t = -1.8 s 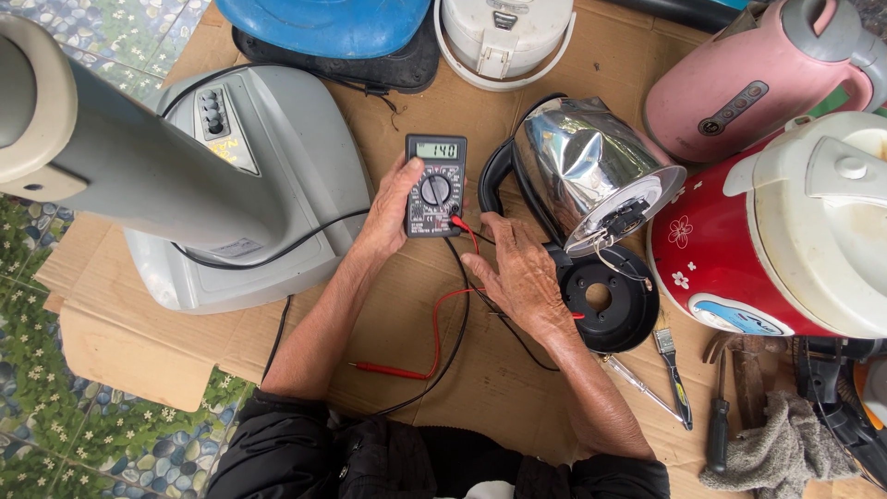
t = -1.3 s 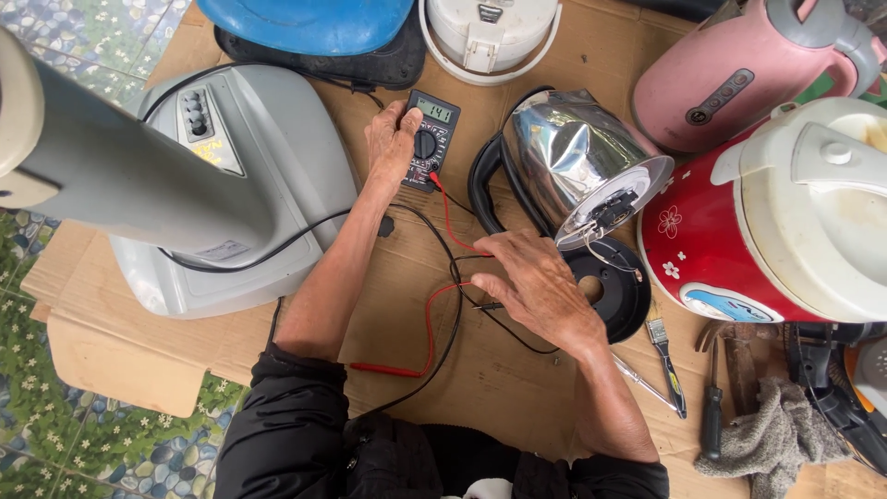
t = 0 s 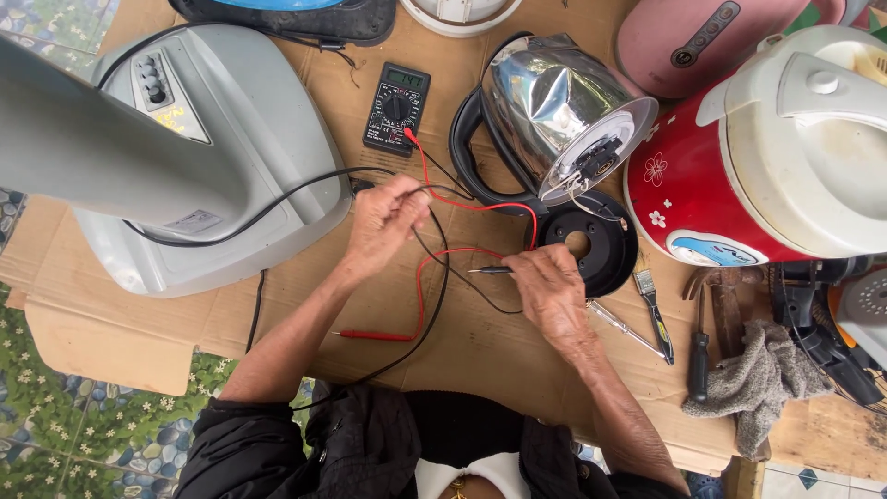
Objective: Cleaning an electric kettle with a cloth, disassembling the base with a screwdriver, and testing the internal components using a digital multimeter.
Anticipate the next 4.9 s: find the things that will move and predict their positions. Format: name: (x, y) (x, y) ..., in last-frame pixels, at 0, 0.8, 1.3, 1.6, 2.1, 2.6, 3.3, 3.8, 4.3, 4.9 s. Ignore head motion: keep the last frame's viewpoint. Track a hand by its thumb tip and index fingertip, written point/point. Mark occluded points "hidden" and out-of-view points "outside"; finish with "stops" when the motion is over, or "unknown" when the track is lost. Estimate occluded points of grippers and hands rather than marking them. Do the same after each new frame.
red test probe: (374, 335) (382, 337) (394, 330) (455, 276) (536, 213) (521, 195) (563, 187) hidden hidden hidden
black test probe: (496, 269) (804, 390) (592, 310) (497, 321) (523, 258) (631, 199) (635, 211) (617, 205) (604, 200) (601, 202)
left hand: (427, 196)/(429, 204) (389, 363)/(393, 323) (367, 312)/(372, 320) (483, 309)/(486, 294) (537, 229)/(545, 210) (517, 200)/(516, 194) (563, 200)/(567, 197) (558, 186)/(559, 186) (557, 191)/(553, 197) (553, 198)/(554, 194)
right hand: (514, 266)/(501, 261) (825, 399)/(863, 411) (591, 316)/(574, 300) (479, 321)/(483, 306) (512, 257)/(509, 262) (646, 211)/(634, 191) (650, 224)/(651, 203) (629, 213)/(625, 197) (613, 218)/(610, 205) (615, 221)/(611, 208)

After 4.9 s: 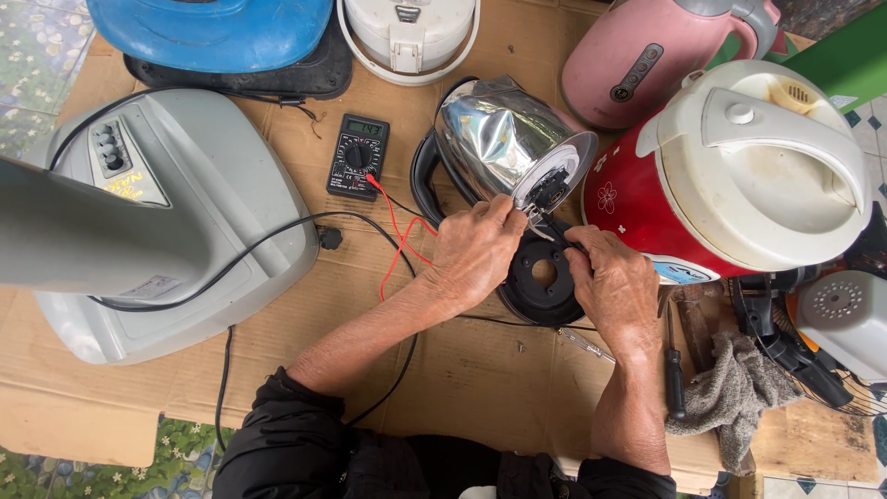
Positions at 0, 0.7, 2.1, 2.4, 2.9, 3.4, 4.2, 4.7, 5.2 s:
black digital multimeter: (358, 157) (357, 152) (462, 285) (466, 287) (457, 313) stops
red test probe: hidden (340, 142) (452, 273) (452, 276) (523, 221) (530, 211) stops
black test probe: (557, 233) (599, 223) (575, 228) (576, 237) (573, 235) (574, 235) (572, 229) stops
left hand: (511, 233)/(511, 229) (381, 174)/(333, 154) (469, 319)/(440, 267) (457, 303)/(439, 283) (503, 229)/(508, 221) (521, 214)/(518, 215) (523, 227)/(519, 223) (519, 228)/(515, 222) (516, 229)/(517, 221)
right hand: (571, 251)/(566, 239) (622, 245)/(616, 227) (597, 243)/(593, 232) (593, 248)/(590, 238) (588, 242)/(583, 230) (589, 242)/(584, 233) (587, 238)/(583, 230) (584, 234)/(579, 226) (585, 231)/(579, 225)

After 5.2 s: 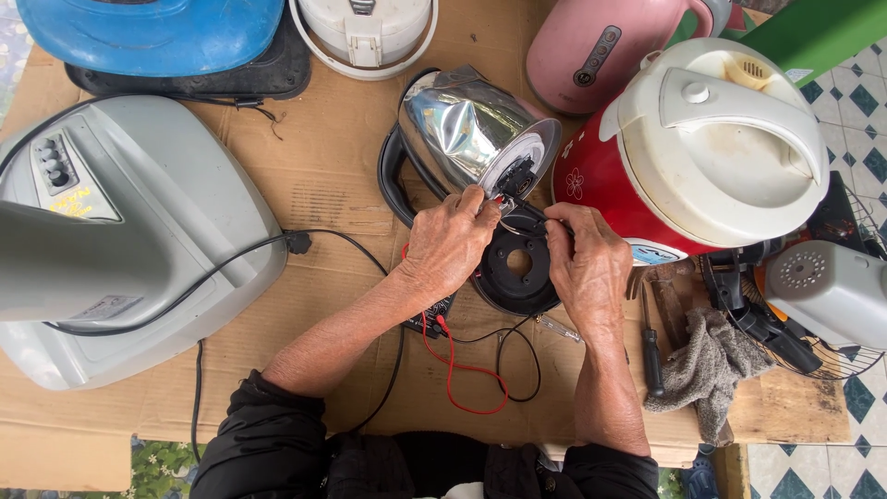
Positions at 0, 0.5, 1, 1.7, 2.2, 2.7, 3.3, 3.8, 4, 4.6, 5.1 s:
red test probe: (496, 200) (495, 202) (494, 203) (495, 202) (493, 206) (493, 202) (495, 201) (495, 202) (495, 208) (412, 269) (420, 304)
black test probe: (535, 213) (542, 225) (532, 216) (530, 216) (526, 217) (520, 217) (518, 217) (520, 220) (531, 223) (534, 252) (461, 319)
left hand: (486, 221)/(486, 213) (487, 222)/(486, 212) (483, 220)/(485, 214) (483, 224)/(483, 218) (483, 225)/(484, 216) (486, 223)/(483, 215) (486, 224)/(484, 215) (485, 224)/(488, 217) (485, 221)/(484, 219) (396, 263)/(388, 268) (401, 306)/(403, 307)
right hand: (553, 219)/(547, 213) (545, 236)/(539, 218) (547, 233)/(538, 216) (548, 229)/(535, 215) (545, 235)/(533, 219) (536, 239)/(525, 221) (529, 244)/(522, 226) (533, 242)/(525, 224) (542, 237)/(533, 218) (569, 261)/(555, 249) (460, 325)/(457, 298)

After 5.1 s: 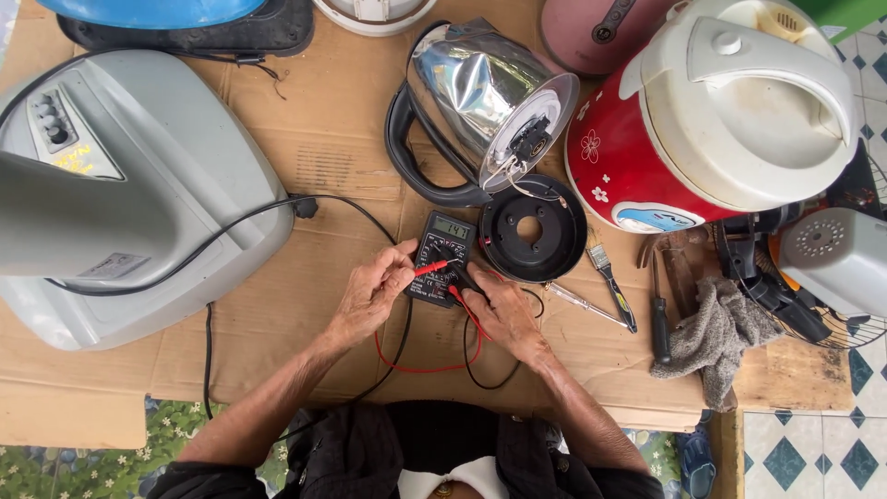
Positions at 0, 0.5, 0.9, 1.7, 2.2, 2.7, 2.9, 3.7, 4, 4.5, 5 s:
black digital multimeter: (442, 258) (524, 258) (545, 242) (534, 246) (469, 267) (443, 249) (440, 253) (437, 261) stops
red test probe: (430, 268) (504, 280) (525, 252) (499, 264) (439, 274) (419, 246) (417, 254) (385, 196) (450, 162) (498, 160) (502, 160)
black test probe: (470, 284) (541, 269) (575, 255) (560, 259) (494, 261) (471, 243) (471, 240) (608, 219) (597, 169) (592, 180) (575, 181)
left hand: (411, 269)/(413, 271) (485, 279)/(483, 281) (510, 249)/(508, 253) (504, 278)/(500, 253) (447, 290)/(446, 256) (421, 262)/(424, 248) (420, 270)/(421, 261) (367, 199)/(383, 187) (434, 162)/(436, 162) (473, 168)/(482, 169) (477, 175)/(485, 173)
right hand: (469, 290)/(467, 264) (531, 292)/(536, 263) (563, 261)/(551, 240) (539, 262)/(546, 250) (477, 268)/(483, 271) (460, 257)/(458, 245) (466, 259)/(460, 239) (632, 239)/(624, 220) (619, 183)/(616, 175) (596, 183)/(601, 179) (580, 182)/(583, 174)

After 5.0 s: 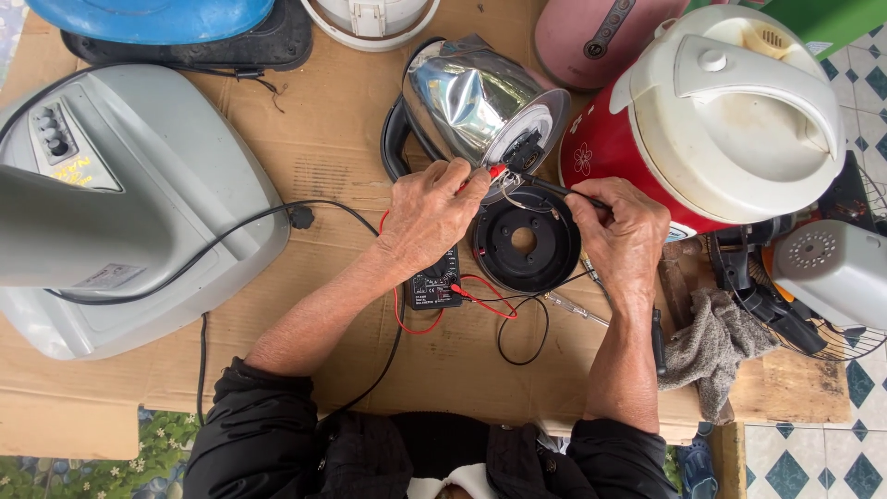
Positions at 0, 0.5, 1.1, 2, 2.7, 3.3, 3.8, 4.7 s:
red test probe: (495, 172) (489, 173) (491, 173) (492, 173) (490, 173) (474, 177) (488, 258) (506, 217)
black test probe: (567, 193) (559, 192) (557, 191) (558, 189) (555, 193) (555, 191) (558, 204) (538, 203)
left hand: (471, 186)/(478, 184) (469, 181)/(476, 181) (474, 178)/(478, 175) (473, 180)/(477, 178) (471, 178)/(477, 177) (459, 184)/(463, 181) (464, 285)/(485, 266) (515, 241)/(514, 235)
right hand: (572, 194)/(574, 186) (568, 192)/(569, 186) (569, 190)/(570, 184) (570, 190)/(570, 186) (567, 194)/(569, 189) (569, 197)/(570, 191) (578, 211)/(578, 208) (556, 208)/(555, 209)

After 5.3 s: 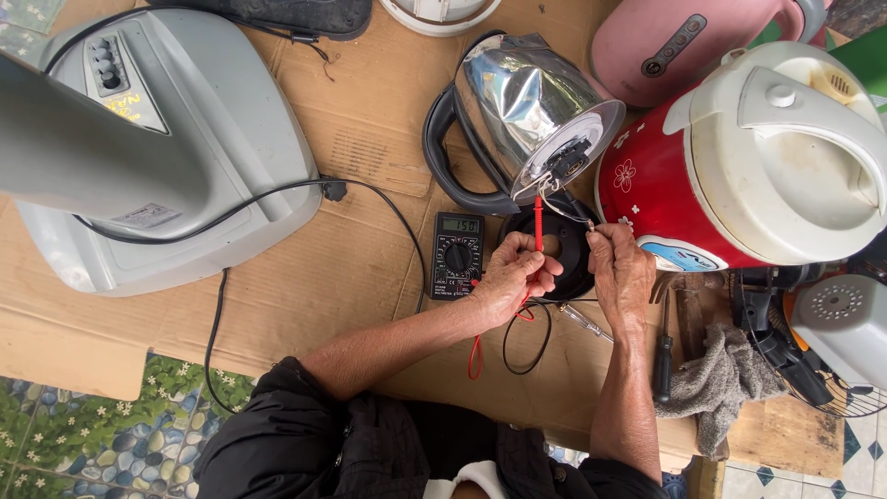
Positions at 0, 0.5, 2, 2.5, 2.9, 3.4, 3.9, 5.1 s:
right hand: (594, 232)/(590, 238) (588, 232)/(575, 243) (584, 232)/(574, 244) (586, 231)/(575, 243) (588, 231)/(577, 244) (581, 231)/(571, 237) stops

